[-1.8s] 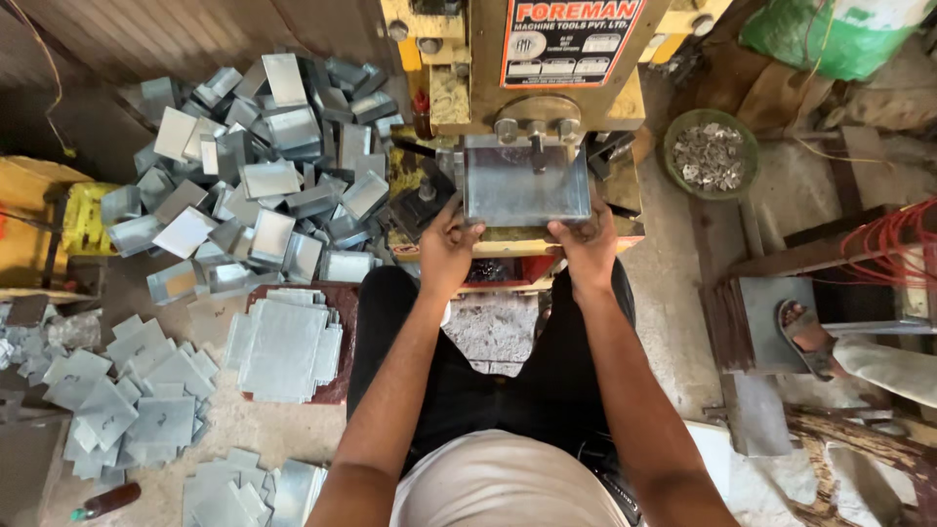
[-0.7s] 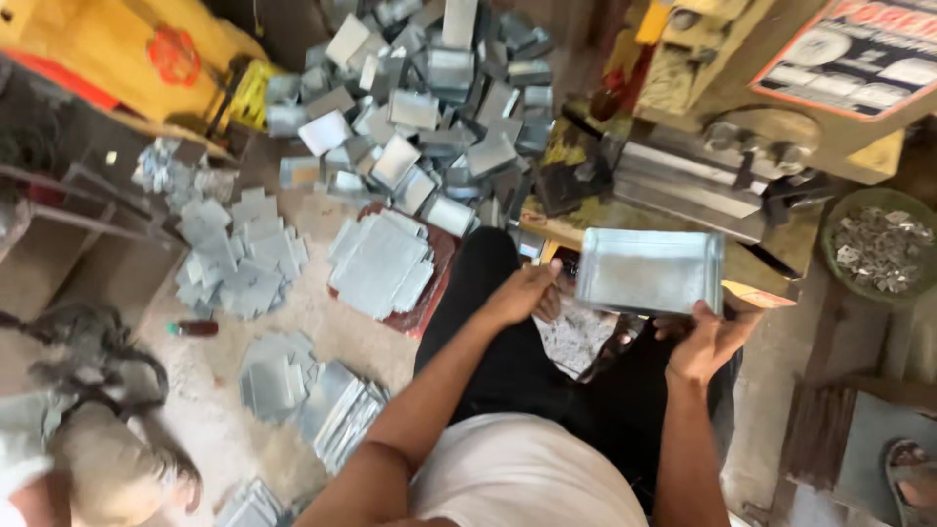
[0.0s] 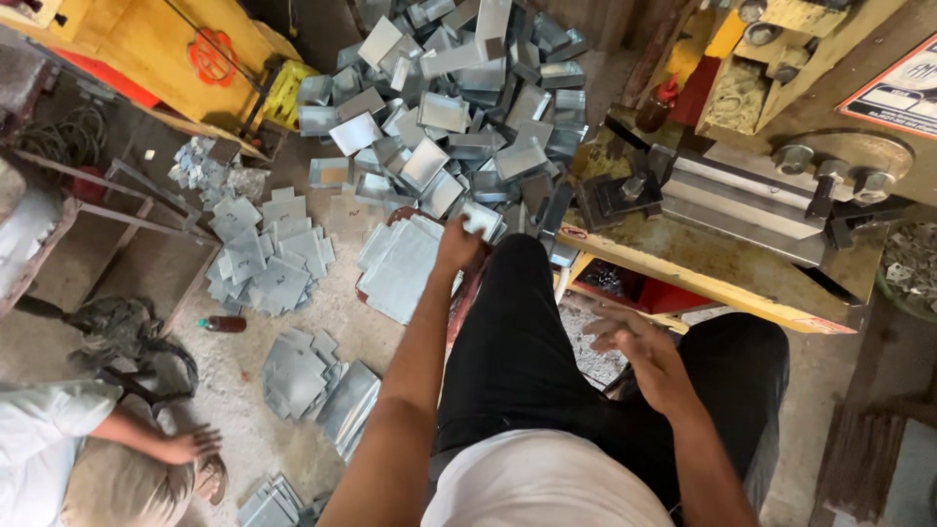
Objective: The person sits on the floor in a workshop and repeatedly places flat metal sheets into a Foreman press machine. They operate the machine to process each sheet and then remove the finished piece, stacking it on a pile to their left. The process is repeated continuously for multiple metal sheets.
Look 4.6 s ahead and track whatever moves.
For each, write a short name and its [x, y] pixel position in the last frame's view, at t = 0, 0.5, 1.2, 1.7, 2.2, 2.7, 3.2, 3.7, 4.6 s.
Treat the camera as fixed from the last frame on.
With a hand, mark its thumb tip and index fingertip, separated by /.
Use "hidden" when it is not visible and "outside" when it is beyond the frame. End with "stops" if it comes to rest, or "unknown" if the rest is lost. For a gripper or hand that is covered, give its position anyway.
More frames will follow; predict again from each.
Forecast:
folded metal tray: [534, 99] [608, 81] [608, 81] hidden hidden hidden hidden hidden hidden
notched metal sheet: [400, 268] [401, 266] [417, 266] [555, 237] [703, 300] [718, 277] [718, 276] [754, 278] [713, 258]
left hand: [482, 225]/[471, 209] [433, 292]/[420, 284] [408, 271]/[412, 278] [519, 288]/[507, 265] [645, 289]/[656, 286] [639, 295]/[653, 290] [626, 270]/[650, 282] [636, 278]/[670, 288] [637, 291]/[640, 267]
right hand: [622, 334]/[595, 315] [630, 329]/[610, 322] [605, 348]/[592, 337] [710, 348]/[682, 336] [768, 384]/[769, 343] [768, 351]/[802, 322] [851, 358]/[800, 317] [819, 321]/[820, 303] [766, 341]/[778, 316]

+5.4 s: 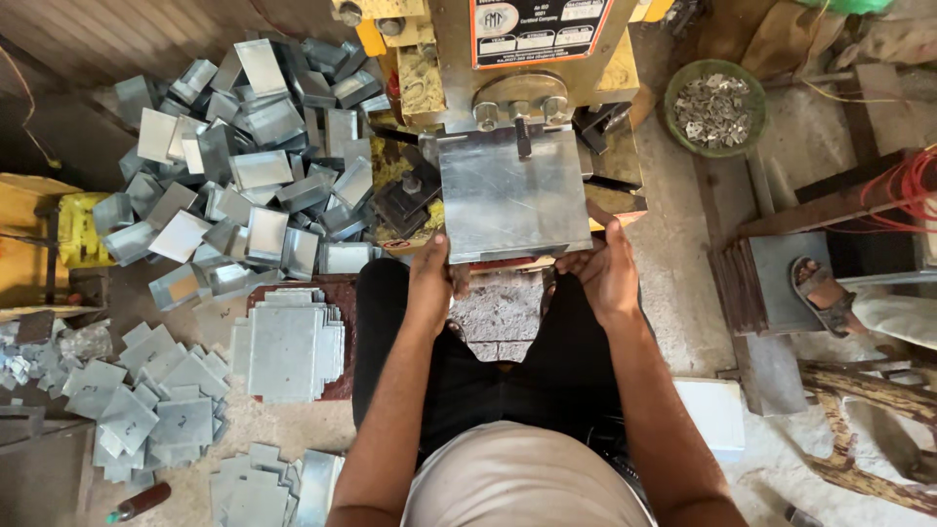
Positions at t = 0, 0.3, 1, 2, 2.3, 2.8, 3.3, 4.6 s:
notched metal sheet: [514, 195] [532, 164] [499, 189] [514, 189] [511, 166] [532, 247] [516, 177] [531, 166]
left hand: [439, 234]/[464, 243] [419, 230]/[455, 218] [461, 243]/[454, 221] [507, 294]/[516, 286] [515, 214]/[525, 227] [468, 248]/[477, 244] [479, 245]/[450, 208] [492, 250]/[468, 199]
right hand: [618, 223]/[586, 204] [641, 207]/[603, 190] [530, 254]/[520, 246] [539, 238]/[538, 243] [572, 238]/[556, 244] [646, 228]/[595, 198] [542, 229]/[580, 173] [564, 213]/[562, 188]

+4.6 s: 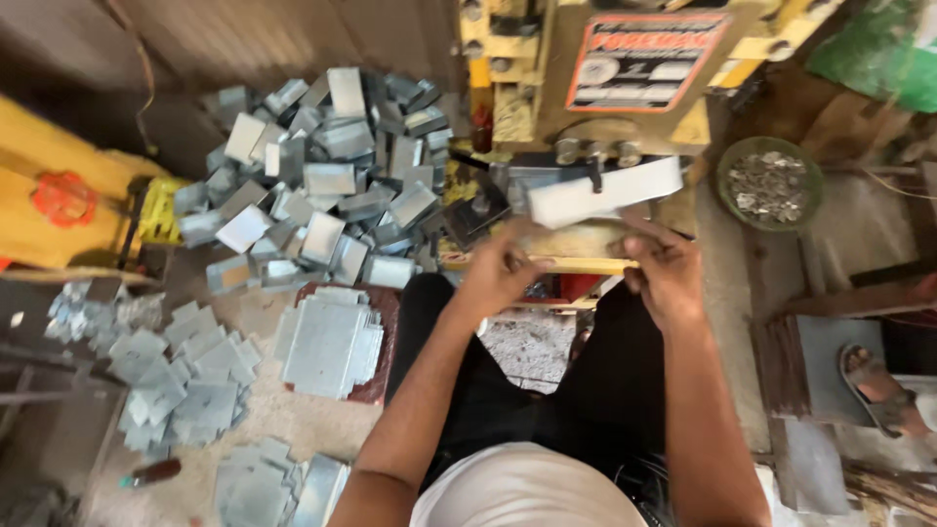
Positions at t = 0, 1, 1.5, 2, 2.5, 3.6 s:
notched metal sheet: [600, 193] [648, 238] [435, 185] hidden hidden hidden
notched metal sheet: [325, 344] [325, 344] [325, 344] [325, 344] [325, 344] [320, 325]
left hand: [554, 266]/[541, 214] [576, 271]/[571, 227] [368, 230]/[357, 185] [372, 317]/[349, 282] [357, 321]/[342, 302] [357, 350]/[325, 364]
right hand: [625, 243]/[625, 219] [670, 274]/[658, 254] [615, 287]/[600, 278] [559, 291]/[553, 293] [556, 289]/[546, 286] [428, 330]/[423, 329]

